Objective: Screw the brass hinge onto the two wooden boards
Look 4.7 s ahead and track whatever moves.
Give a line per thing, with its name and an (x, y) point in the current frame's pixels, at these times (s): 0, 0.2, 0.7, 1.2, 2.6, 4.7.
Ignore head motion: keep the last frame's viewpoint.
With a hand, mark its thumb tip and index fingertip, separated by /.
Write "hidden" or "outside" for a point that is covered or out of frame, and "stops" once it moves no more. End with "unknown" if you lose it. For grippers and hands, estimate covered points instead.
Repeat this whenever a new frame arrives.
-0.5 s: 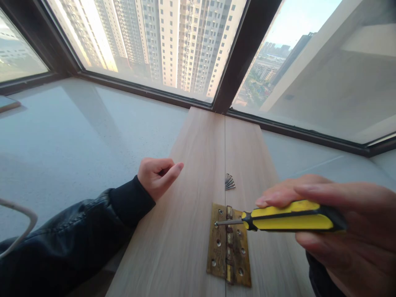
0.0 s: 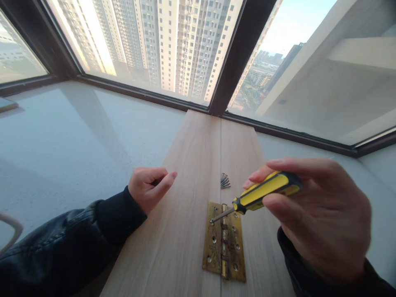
yellow and black screwdriver: (260, 196) (275, 191) (252, 182) (248, 187) (242, 253) (287, 217)
small metal screw: hidden hidden hidden (228, 187) hidden (212, 239)
right hand: (262, 195)/(272, 166) (310, 179)/(286, 160) (236, 179)/(230, 174) (233, 185)/(233, 187) (223, 235)/(221, 249) (253, 206)/(250, 204)

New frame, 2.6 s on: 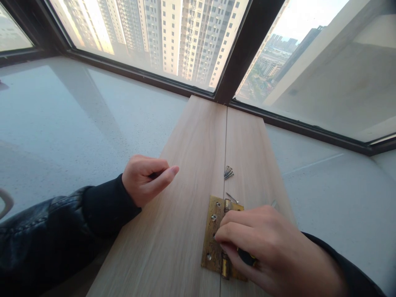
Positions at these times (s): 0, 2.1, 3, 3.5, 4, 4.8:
yellow and black screwdriver: (247, 257) (307, 221) hidden hidden (244, 269) (251, 269)
small metal screw: (232, 198) (232, 198) hidden hidden (206, 252) (208, 256)
left hand: (176, 168)/(163, 187) (176, 168)/(156, 185) (176, 169)/(154, 186) stops
right hand: (226, 235)/(223, 249) (264, 205)/(258, 203) unknown

